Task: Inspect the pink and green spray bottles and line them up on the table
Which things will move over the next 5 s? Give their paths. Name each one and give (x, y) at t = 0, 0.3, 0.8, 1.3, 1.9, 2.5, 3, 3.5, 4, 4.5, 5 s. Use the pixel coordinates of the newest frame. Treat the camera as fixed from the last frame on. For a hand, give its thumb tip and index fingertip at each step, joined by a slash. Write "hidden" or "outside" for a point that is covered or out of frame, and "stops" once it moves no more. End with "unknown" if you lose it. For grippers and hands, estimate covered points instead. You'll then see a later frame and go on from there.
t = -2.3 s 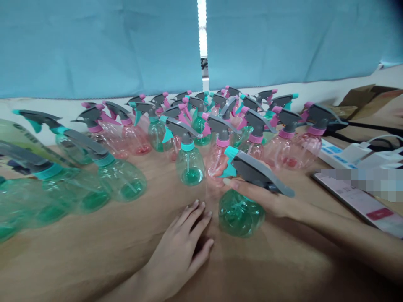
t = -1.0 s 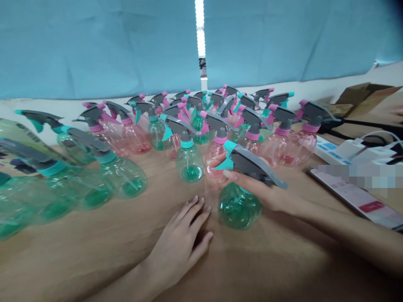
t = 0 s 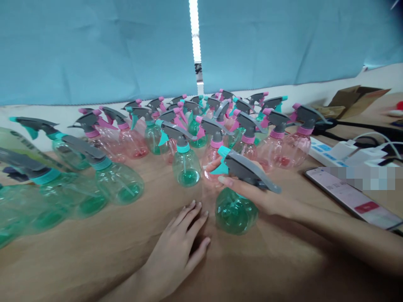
right hand: (220, 181)/(214, 172) (220, 181)/(214, 173) (222, 179)/(217, 177) (224, 173)/(243, 182) (223, 181)/(219, 177) (222, 180)/(226, 182) (223, 179)/(234, 185) (226, 177)/(233, 181) (226, 174)/(244, 185) (224, 181)/(219, 177) (231, 203)/(233, 174)

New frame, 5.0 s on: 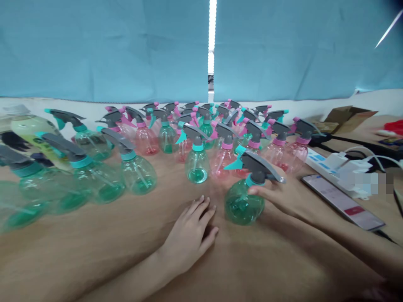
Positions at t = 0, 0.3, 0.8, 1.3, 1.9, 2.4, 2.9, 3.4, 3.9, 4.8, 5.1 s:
green spray bottle: (247, 191) (246, 193) (171, 180) (169, 166) (168, 161) stops
green spray bottle: (198, 158) (198, 158) (198, 158) (198, 158) (198, 158) (198, 158) (198, 163) (222, 202) (250, 198) (250, 177) (252, 179)
left hand: (215, 229)/(216, 209) (205, 239)/(208, 219) (204, 281)/(208, 257) (196, 268)/(205, 262) (196, 263)/(201, 252) unknown
right hand: (243, 190)/(244, 169) (250, 200)/(252, 184) (161, 183)/(171, 166) (161, 167)/(170, 163) (189, 175)/(188, 168) (198, 161)/(205, 150) (191, 167)/(202, 157) (222, 204)/(228, 191) (239, 173)/(234, 167) (239, 159)/(248, 165) (242, 161)/(255, 168)

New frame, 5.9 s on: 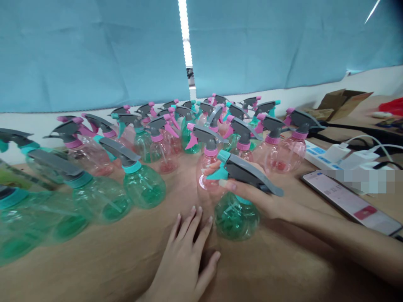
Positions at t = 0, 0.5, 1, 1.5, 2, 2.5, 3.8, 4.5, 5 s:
right hand: (221, 186)/(213, 178) (221, 187)/(215, 178) (222, 187)/(209, 175) (221, 188)/(216, 184) (221, 184)/(239, 189) (222, 183)/(219, 181) (223, 183)/(219, 181) (222, 182)/(234, 188) (225, 179)/(247, 187)

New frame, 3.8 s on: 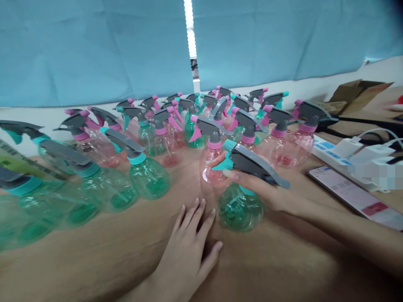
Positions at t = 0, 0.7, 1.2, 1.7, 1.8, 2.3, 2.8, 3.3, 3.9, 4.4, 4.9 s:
right hand: (226, 174)/(222, 172) (225, 173)/(237, 178) (228, 169)/(250, 178) (226, 172)/(222, 172) (225, 172)/(224, 173) (226, 174)/(215, 168) (227, 176)/(214, 165) (225, 178)/(217, 171) (229, 169)/(242, 179) (225, 174)/(215, 166) (226, 174)/(218, 167)

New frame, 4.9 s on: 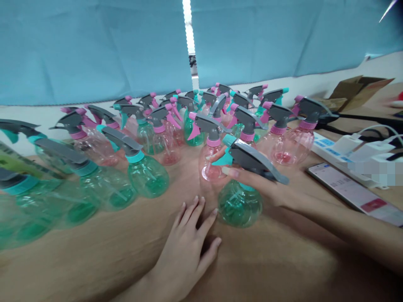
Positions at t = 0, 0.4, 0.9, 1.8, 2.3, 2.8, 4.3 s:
green spray bottle: (241, 192) (241, 192) (243, 192) (244, 194) (244, 197) (241, 196) (179, 158)
pink spray bottle: (213, 154) (213, 154) (213, 154) (213, 154) (213, 154) (213, 154) (197, 162)
left hand: (214, 237)/(217, 213) (215, 237)/(218, 213) (215, 238)/(217, 213) (214, 237)/(218, 213) (215, 238)/(216, 213) (201, 252)/(203, 226) (185, 273)/(199, 253)
right hand: (225, 172)/(217, 165) (224, 172)/(216, 164) (224, 175)/(215, 166) (226, 173)/(215, 169) (226, 185)/(230, 182) (242, 214)/(247, 187) (203, 175)/(207, 163)

